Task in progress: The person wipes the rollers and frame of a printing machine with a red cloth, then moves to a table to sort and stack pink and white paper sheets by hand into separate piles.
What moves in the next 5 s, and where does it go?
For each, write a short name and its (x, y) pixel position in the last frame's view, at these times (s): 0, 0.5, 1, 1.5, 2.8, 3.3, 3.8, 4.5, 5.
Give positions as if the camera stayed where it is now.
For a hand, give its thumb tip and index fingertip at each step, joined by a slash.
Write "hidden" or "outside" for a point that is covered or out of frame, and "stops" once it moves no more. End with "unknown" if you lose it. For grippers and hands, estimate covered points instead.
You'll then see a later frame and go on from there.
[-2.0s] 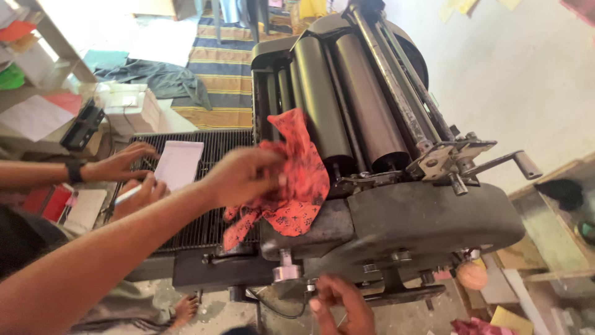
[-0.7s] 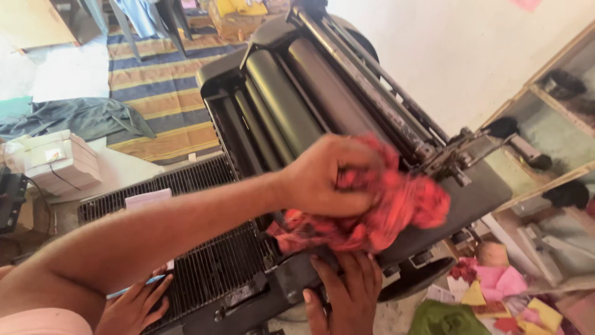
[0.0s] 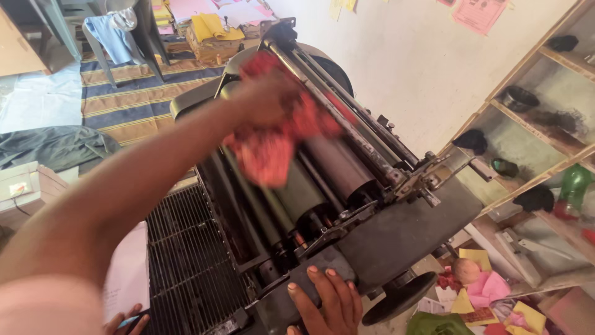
red patterned cloth: (277, 126) (307, 165) (285, 76) (357, 166) (294, 77) (341, 134) (307, 77) (285, 161) (251, 171)
left hand: (290, 114)/(299, 103) (315, 151)/(335, 142) (287, 56)/(299, 43) (390, 165)/(410, 149) (320, 78)/(330, 74) (380, 138)/(391, 135) (306, 72)/(311, 65) (257, 143)/(279, 127) (232, 213)/(234, 200)
right hand: (293, 314)/(293, 285) (296, 315)/(294, 283) (286, 307)/(281, 280) (280, 314)/(286, 289) (285, 313)/(293, 296) (299, 317)/(298, 290) (289, 321)/(290, 294) (301, 312)/(302, 275) (306, 322)/(304, 283)

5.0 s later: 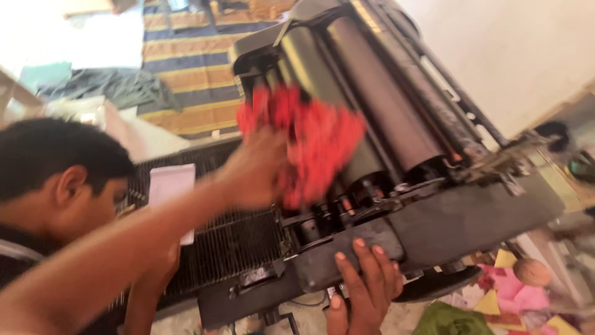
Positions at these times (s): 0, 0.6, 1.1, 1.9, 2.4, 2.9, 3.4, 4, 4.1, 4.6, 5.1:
red patterned cloth: (307, 140) (364, 245) outside (537, 258) (421, 181) (355, 183) (330, 119) (386, 163) (381, 147) (373, 192) (370, 259)
small black metal plate: hidden hidden hidden hidden hidden (394, 98) (394, 98) (394, 98) (394, 98) (394, 98) (371, 125)
left hand: (283, 177)/(286, 165) (257, 168)/(270, 152) outside (538, 271)/(528, 235) (463, 225)/(462, 215) (338, 173)/(335, 177) (326, 165)/(323, 168) (339, 153)/(338, 157) (340, 158)/(338, 161) (401, 207)/(380, 180) (389, 272)/(379, 266)
right hand: (339, 292)/(342, 256) (297, 316)/(290, 294) outside (506, 277)/(505, 262) (431, 220)/(422, 201) (363, 183)/(355, 170) (332, 117)/(328, 108) (384, 144)/(380, 142) (378, 129)/(375, 127) (387, 170)/(371, 168) (359, 137)/(357, 127)

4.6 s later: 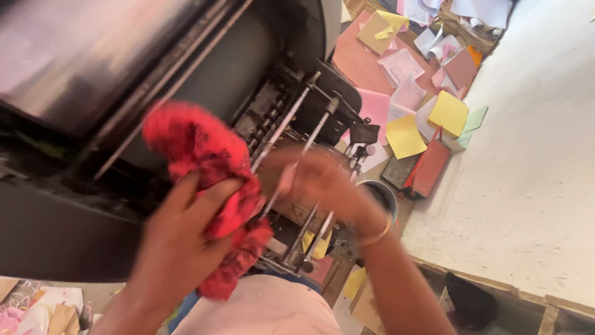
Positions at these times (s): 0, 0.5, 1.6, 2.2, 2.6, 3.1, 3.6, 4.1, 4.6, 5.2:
red patterned cloth: (212, 181) (114, 249) (416, 102) (325, 80) (293, 32) (242, 96) outside (330, 135) (396, 195) (335, 203)
small black metal plate: (363, 133) (377, 113) hidden hidden hidden hidden (423, 166) stops
left hand: (239, 230)/(232, 175) (136, 282)/(100, 268) (224, 212)/(196, 183) (233, 191)/(201, 160) (233, 198)/(205, 164) (213, 199)/(181, 170) (191, 186)/(152, 158) (164, 192)/(108, 165) (135, 193)/(67, 174) (57, 220)/(70, 223)
right hand: (307, 177)/(293, 157) (364, 120)/(374, 108) (434, 80)/(450, 55) (334, 37)/(331, 23) (282, 64)/(271, 47) (252, 147)/(236, 128) outside (366, 137)/(356, 121) (406, 189)/(397, 186) (336, 208)/(338, 190)

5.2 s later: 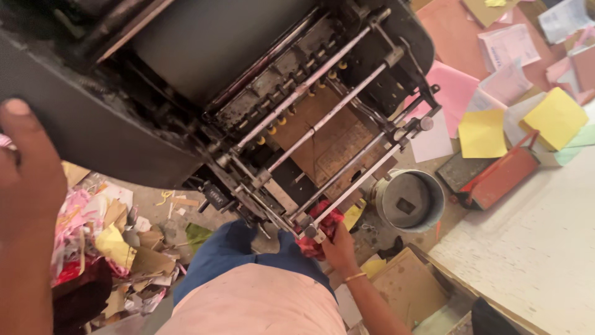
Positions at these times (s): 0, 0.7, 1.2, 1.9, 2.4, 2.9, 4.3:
red patterned cloth: (321, 228) (307, 179) (373, 316) (417, 229) (175, 317) outside outside
left hand: (30, 119)/(49, 129) (67, 105)/(5, 65) (96, 100)/(46, 45) (169, 285)/(158, 269) outside/(160, 331) outside outside
right hand: (320, 234)/(330, 217) (306, 195)/(296, 181) (391, 297)/(390, 298) (407, 237)/(409, 233) outside (234, 235)/(237, 226) outside

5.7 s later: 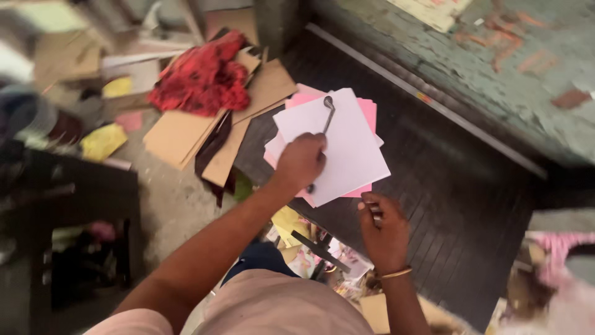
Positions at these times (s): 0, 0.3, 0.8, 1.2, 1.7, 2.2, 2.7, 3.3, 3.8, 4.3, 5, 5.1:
metal ring wrench: (322, 138) (220, 113) (230, 118) (221, 128) stops
stack of white paper sheets: (337, 147) (337, 147) (323, 148) (301, 138) (338, 152) (466, 248) (444, 245) (452, 248) (443, 239) (475, 239) (489, 240) (489, 240)
stack of bright pink paper sheets: (366, 116) (366, 116) (366, 116) (366, 116) (366, 116) (366, 116) (417, 167) (383, 167) (347, 141) (374, 150) (445, 204) (451, 210)
left hand: (318, 155)/(319, 149) (229, 137)/(228, 124) (216, 130)/(224, 124) (300, 152)/(303, 146) (316, 167)/(314, 163) (347, 206)/(345, 193) (344, 183)/(342, 177) (332, 183)/(326, 179) (329, 176)/(324, 171) (330, 173)/(323, 169) (397, 247)/(400, 234) (390, 238)/(391, 225)
right hand: (362, 206)/(366, 197) (374, 189)/(386, 173) (370, 174)/(380, 163) (329, 175)/(342, 154) (368, 177)/(376, 161) (477, 283)/(492, 273) (478, 286)/(493, 280) (390, 224)/(394, 217) (399, 247)/(417, 237) (435, 242)/(446, 234) (407, 219)/(403, 202) (410, 225)/(409, 209)

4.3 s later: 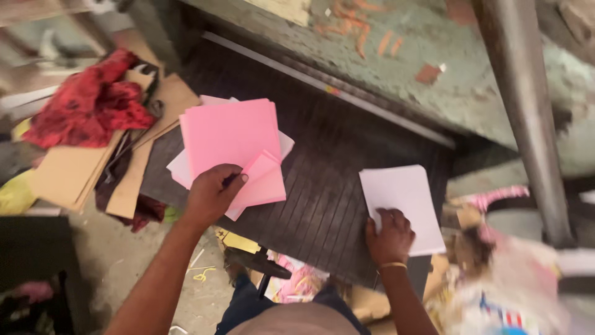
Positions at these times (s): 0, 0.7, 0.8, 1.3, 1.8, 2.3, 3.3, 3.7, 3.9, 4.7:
stack of bright pink paper sheets: (234, 149) (324, 186) (333, 191) (337, 207) (341, 215) stops
stack of pale pink paper sheets: (184, 130) (184, 130) (184, 130) (184, 130) (184, 130) (231, 156) (233, 149) (259, 151) (329, 134) (342, 112)
left hand: (245, 176)/(240, 173) (324, 234)/(324, 221) (314, 227)/(312, 214) (263, 211)/(259, 196) (263, 201)/(256, 198) (261, 199)/(257, 194) (259, 192)/(252, 186) (272, 210)/(260, 186) (270, 213)/(264, 190) (265, 205)/(254, 201)
right hand: (370, 220)/(379, 209) (339, 203)/(336, 188) (345, 209)/(343, 193) (351, 222)/(362, 203) (291, 192)/(289, 190) (287, 190)/(285, 188) (278, 173)/(269, 177) (305, 176)/(297, 167) (342, 170)/(341, 159) (289, 198)/(288, 191)

